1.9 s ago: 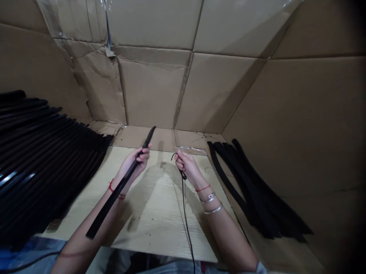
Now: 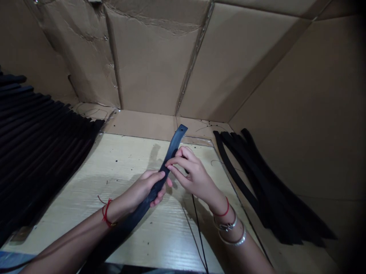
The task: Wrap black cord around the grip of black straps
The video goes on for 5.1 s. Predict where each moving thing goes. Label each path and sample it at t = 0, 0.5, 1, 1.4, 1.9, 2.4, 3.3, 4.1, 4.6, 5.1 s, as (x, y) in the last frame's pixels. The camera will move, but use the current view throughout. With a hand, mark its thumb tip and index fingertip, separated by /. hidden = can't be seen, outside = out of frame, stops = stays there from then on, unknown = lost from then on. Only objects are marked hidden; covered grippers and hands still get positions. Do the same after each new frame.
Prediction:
curved black strap: (146, 201) (143, 197) (154, 204) (164, 221) (139, 195) (137, 191) (132, 179) (143, 192) (150, 200) (163, 219)
thin black cord: (194, 203) (180, 193) (184, 201) (209, 146) (198, 196) (181, 206) (185, 199) (194, 198) (182, 204) (219, 160)
left hand: (166, 170)/(171, 183) (158, 162)/(162, 179) (168, 186)/(177, 195) (182, 203)/(184, 206) (160, 163)/(155, 171) (156, 165)/(151, 184) (149, 163)/(154, 166) (154, 178)/(166, 181) (161, 187)/(173, 195) (178, 201)/(182, 211)
right hand: (170, 165)/(166, 168) (165, 166)/(166, 169) (163, 170)/(166, 173) (199, 154)/(202, 152) (187, 193)/(193, 198) (155, 171)/(164, 174) (154, 160)/(161, 161) (157, 167)/(164, 162) (147, 173)/(154, 168) (194, 163)/(196, 158)

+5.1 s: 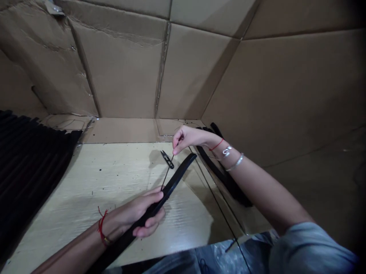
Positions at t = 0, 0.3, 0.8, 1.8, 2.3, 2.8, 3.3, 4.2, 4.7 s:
curved black strap: (151, 212) (142, 211) (140, 197) (138, 194) (135, 192) (135, 196) (138, 192) (138, 194) (137, 197)
thin black cord: (190, 151) (198, 201) (188, 203) (159, 207) (165, 204) (166, 208) (167, 207) (162, 205) (165, 209)
left hand: (163, 192)/(168, 200) (159, 180)/(160, 181) (154, 171)/(151, 176) (150, 168)/(150, 173) (146, 164)/(142, 171) (143, 162)/(141, 165) (143, 163)/(141, 168) (144, 165)/(148, 186) (148, 169)/(145, 181)
right hand: (172, 156)/(173, 152) (162, 180)/(174, 181) (181, 197)/(198, 208) (148, 182)/(148, 178) (144, 167)/(145, 173) (149, 166)/(149, 172) (151, 167)/(152, 171) (149, 169)/(144, 169) (148, 166)/(147, 167)

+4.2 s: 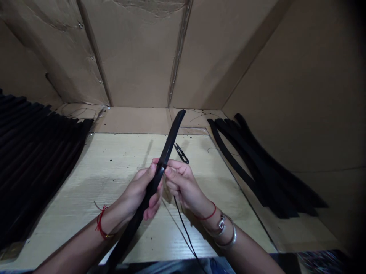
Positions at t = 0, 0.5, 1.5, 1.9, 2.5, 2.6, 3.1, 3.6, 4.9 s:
thin black cord: (178, 211) (181, 214) (184, 211) (184, 210) (184, 213) (183, 213) (180, 211) (189, 212) (191, 214)
left hand: (157, 161)/(161, 184) (161, 165)/(157, 178) (165, 166)/(162, 176) (162, 164)/(167, 181) (172, 176)/(166, 174) (167, 174)/(163, 173) (161, 165)/(164, 185) (169, 171)/(169, 182) (159, 167)/(170, 187)
right hand: (163, 167)/(156, 165) (162, 162)/(160, 162) (166, 160)/(162, 157) (169, 161)/(167, 159) (165, 162)/(158, 165) (163, 162)/(157, 167) (166, 163)/(160, 165) (168, 164)/(160, 164) (169, 167)/(160, 169)

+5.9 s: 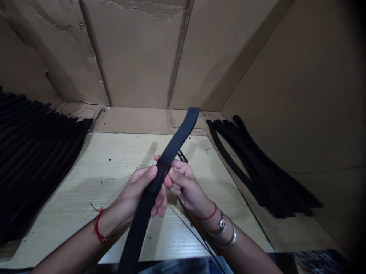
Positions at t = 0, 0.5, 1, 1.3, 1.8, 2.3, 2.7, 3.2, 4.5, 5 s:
left hand: (158, 164)/(167, 184) (171, 170)/(159, 186) (160, 172)/(162, 196) (176, 183)/(171, 184) (164, 175)/(161, 194) (157, 167)/(166, 190) (168, 169)/(165, 181) (161, 168)/(170, 187) (161, 161)/(161, 168) (161, 160)/(160, 168)
right hand: (166, 168)/(157, 161) (165, 163)/(163, 168) (170, 171)/(157, 167) (168, 165)/(161, 169) (167, 166)/(169, 180) (169, 167)/(160, 160) (167, 162)/(161, 161) (169, 162)/(169, 169) (168, 163)/(160, 163) (163, 163)/(157, 162)

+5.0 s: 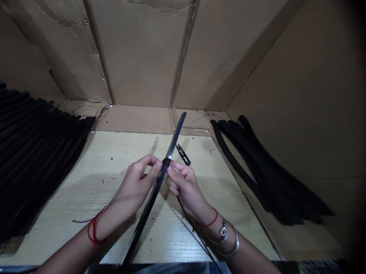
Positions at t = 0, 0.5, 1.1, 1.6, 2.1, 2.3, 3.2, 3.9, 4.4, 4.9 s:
curved black strap: (156, 190) (166, 192) (155, 191) (163, 191) (166, 191) (168, 190) (157, 187) (161, 187) (156, 186) (161, 185)
thin black cord: (186, 215) (188, 214) (187, 217) (187, 216) (189, 215) (190, 216) (189, 215) (194, 217) (194, 214) (196, 215)
left hand: (163, 161)/(163, 170) (166, 163)/(163, 173) (164, 165)/(164, 168) (167, 168)/(165, 170) (167, 172)/(167, 174) (168, 173)/(168, 175) (164, 168)/(167, 181) (163, 168)/(170, 188) (169, 168)/(162, 187) (166, 167)/(172, 185)
right hand: (166, 165)/(160, 163) (168, 162)/(164, 165) (165, 165)/(170, 167) (169, 162)/(166, 163) (172, 163)/(168, 165) (172, 163)/(169, 165) (169, 161)/(171, 165) (173, 166)/(163, 161) (171, 165)/(167, 165) (174, 162)/(174, 167)

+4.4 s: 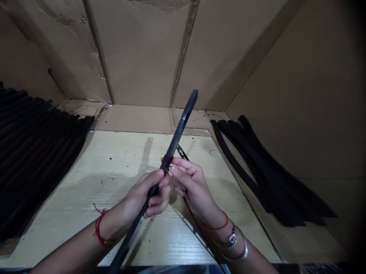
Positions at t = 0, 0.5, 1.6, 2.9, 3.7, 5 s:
curved black strap: (154, 186) (159, 186) (157, 191) (156, 191) (163, 193) (158, 189)
left hand: (167, 168)/(161, 188) (164, 167)/(171, 186) (162, 170)/(171, 190) (166, 185)/(160, 201) (169, 175)/(177, 197) (174, 176)/(171, 188)
right hand: (170, 165)/(166, 165) (172, 162)/(173, 167) (171, 166)/(168, 165) (168, 169)/(166, 173) (176, 164)/(165, 165) (170, 165)/(166, 167)

